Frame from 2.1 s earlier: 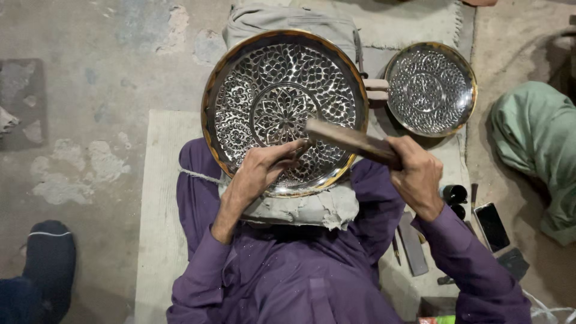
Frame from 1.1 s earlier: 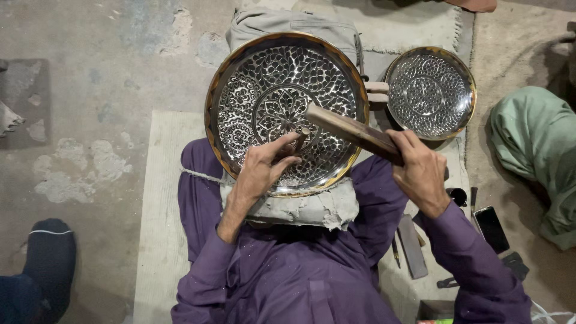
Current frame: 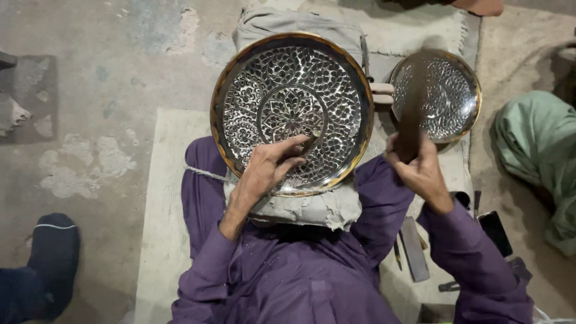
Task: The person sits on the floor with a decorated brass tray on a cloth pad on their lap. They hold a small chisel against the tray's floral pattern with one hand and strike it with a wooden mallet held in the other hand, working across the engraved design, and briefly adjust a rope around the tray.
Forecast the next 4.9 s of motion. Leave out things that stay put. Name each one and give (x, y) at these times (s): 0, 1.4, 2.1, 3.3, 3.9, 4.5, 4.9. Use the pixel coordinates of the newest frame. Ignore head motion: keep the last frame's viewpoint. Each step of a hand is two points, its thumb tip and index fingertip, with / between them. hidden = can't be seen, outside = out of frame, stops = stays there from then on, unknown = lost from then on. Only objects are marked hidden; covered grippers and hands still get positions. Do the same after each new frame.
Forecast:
wooden mallet stick: (412, 112) (362, 138) (360, 144) (397, 143) (357, 154) (385, 155) (355, 154)
small metal chisel: (310, 142) (311, 146) (310, 147) (315, 149) stops
left hand: (301, 160)/(306, 135) (302, 161)/(312, 137) (304, 161)/(314, 137) (302, 165)/(315, 143) (302, 163)/(322, 142) (304, 167)/(320, 146) (307, 163)/(324, 147)
right hand: (388, 153)/(393, 135) (390, 172)/(392, 141) (385, 172)/(378, 140) (380, 177)/(385, 162) (385, 178)/(385, 164) (390, 181)/(398, 160) (385, 182)/(382, 166)

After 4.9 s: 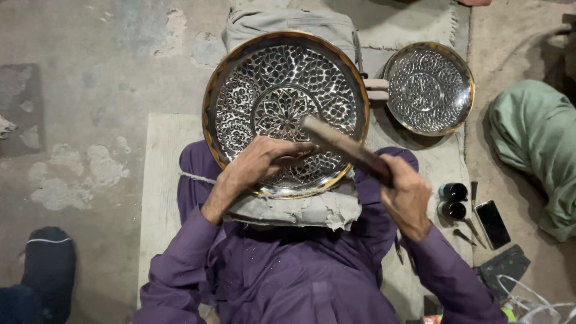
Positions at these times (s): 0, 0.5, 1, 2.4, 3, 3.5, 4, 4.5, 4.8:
wooden mallet stick: (351, 150) (362, 136) (377, 125) (372, 153) (365, 158) (382, 165) (393, 178) (391, 182) (411, 179)
left hand: (304, 162)/(320, 145) (301, 157)/(308, 131) (300, 156)/(312, 133) (300, 163)/(317, 144) (301, 164)/(320, 147) (298, 164)/(318, 148) (299, 165)/(320, 148) (297, 166)/(319, 149) (299, 167)/(321, 153)
right hand: (383, 177)/(379, 161) (380, 170)/(386, 140) (403, 150)/(399, 128) (379, 184)/(387, 154) (385, 180)/(388, 160) (384, 185)/(393, 166) (385, 191)/(394, 173) (384, 195)/(396, 176) (381, 193)/(392, 186)

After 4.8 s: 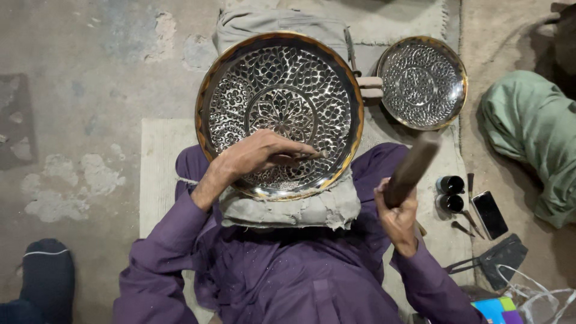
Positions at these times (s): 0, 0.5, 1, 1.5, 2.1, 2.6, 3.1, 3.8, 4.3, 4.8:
wooden mallet stick: (409, 173) (405, 181) (395, 186) (383, 186) (373, 162) (367, 165) (363, 170) (370, 161) (395, 151) (395, 169)
small metal chisel: (315, 156) (317, 156) (318, 157) (319, 156) (315, 147) (317, 149) (317, 149) (315, 142) stops
left hand: (296, 166)/(318, 152) (298, 165)/(319, 152) (299, 164)/(320, 152) (299, 164)/(320, 150) (301, 160)/(316, 140) (301, 160)/(321, 143) (298, 160)/(319, 143) (301, 156)/(316, 136) stops
right hand: (379, 188)/(390, 181) (379, 195)/(387, 182) (382, 198)/(389, 186) (382, 207)/(386, 186) (383, 190)/(391, 166) (389, 190)/(387, 170) (382, 195)/(382, 179) (390, 190)/(390, 162) (383, 176)/(388, 164) (381, 177)/(384, 165)

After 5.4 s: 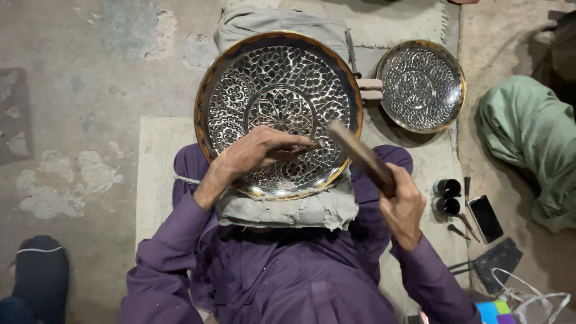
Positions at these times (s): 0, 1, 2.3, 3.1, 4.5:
wooden mallet stick: (366, 162) (374, 170) (364, 173) (376, 154) (430, 178)
small metal chisel: (312, 147) (315, 150) (316, 150) (311, 136) (134, 179)
left hand: (296, 159)/(315, 143) (293, 161)/(318, 144) (297, 159)/(318, 145) (298, 153)/(312, 131) (152, 166)/(147, 157)
right hand: (387, 187)/(386, 166) (383, 197)/(385, 173) (381, 195)/(380, 176) (388, 185)/(389, 161) (406, 190)/(428, 172)

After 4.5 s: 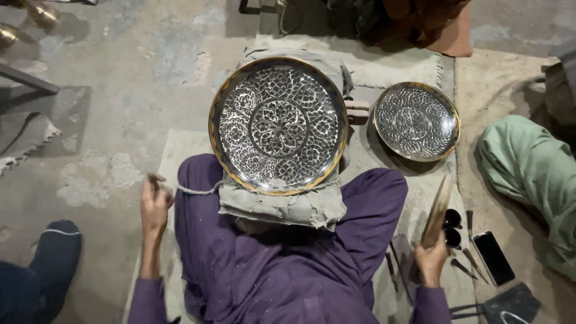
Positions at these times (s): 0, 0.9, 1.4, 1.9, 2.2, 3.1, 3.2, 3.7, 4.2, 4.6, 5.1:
wooden mallet stick: (436, 216) (403, 263) (411, 214) (423, 208) (378, 181) (396, 188) (376, 193) (386, 189) (397, 159) (405, 155) (401, 163)
small metal chisel: (154, 184) (132, 114) (133, 104) (182, 123) (177, 129) (210, 183) (208, 185) (196, 177) (212, 185) (221, 172) (221, 172)
thin grey rope: (200, 191) (188, 143) (194, 146) (221, 159) (226, 158) (250, 186) (250, 186) (239, 179) (351, 197) stops
left hand: (172, 175)/(169, 167) (148, 118)/(143, 102) (137, 129)/(139, 116) (174, 140)/(184, 130) (186, 142)/(188, 137) (230, 185)/(228, 184) (228, 185)/(227, 185) (219, 174)/(223, 173) (234, 181)/(227, 186) (238, 165)/(232, 174) (236, 168)/(231, 177)
right hand: (412, 226)/(435, 209) (390, 213)/(402, 200) (399, 218)/(411, 213) (394, 205)/(401, 194) (353, 195)/(357, 167) (388, 221)/(373, 175) (367, 221)/(362, 172) (388, 210)/(376, 178) (383, 166)/(382, 135) (387, 167)/(376, 149) (382, 174)/(380, 154)

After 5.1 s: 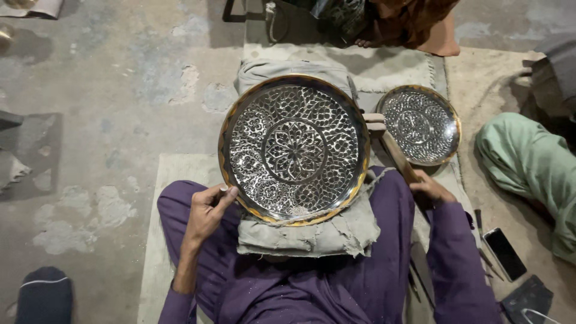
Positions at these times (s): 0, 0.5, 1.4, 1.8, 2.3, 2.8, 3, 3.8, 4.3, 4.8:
wooden mallet stick: (402, 166) (444, 221) (394, 175) (356, 166) (365, 150) (341, 148) (342, 147) (367, 151) stops
small metal chisel: (220, 193) (197, 181) (262, 181) (273, 185) (267, 186) (267, 188) (267, 188) (269, 189) (270, 189) (274, 188)
left hand: (235, 187)/(230, 197) (214, 169)/(209, 175) (278, 194)/(252, 171) (283, 198)/(269, 175) (279, 198)/(262, 177) (278, 198)/(261, 177) (279, 197)/(262, 178) (280, 200)/(261, 178) stops
right hand: (385, 179)/(378, 157) (430, 224)/(429, 201) (402, 211)/(404, 171) (390, 191)/(367, 154) (381, 151)/(341, 135) (371, 170)/(337, 127) (368, 169)/(338, 129) (372, 161)/(335, 139) (376, 161)/(340, 140) (378, 162)/(342, 141)

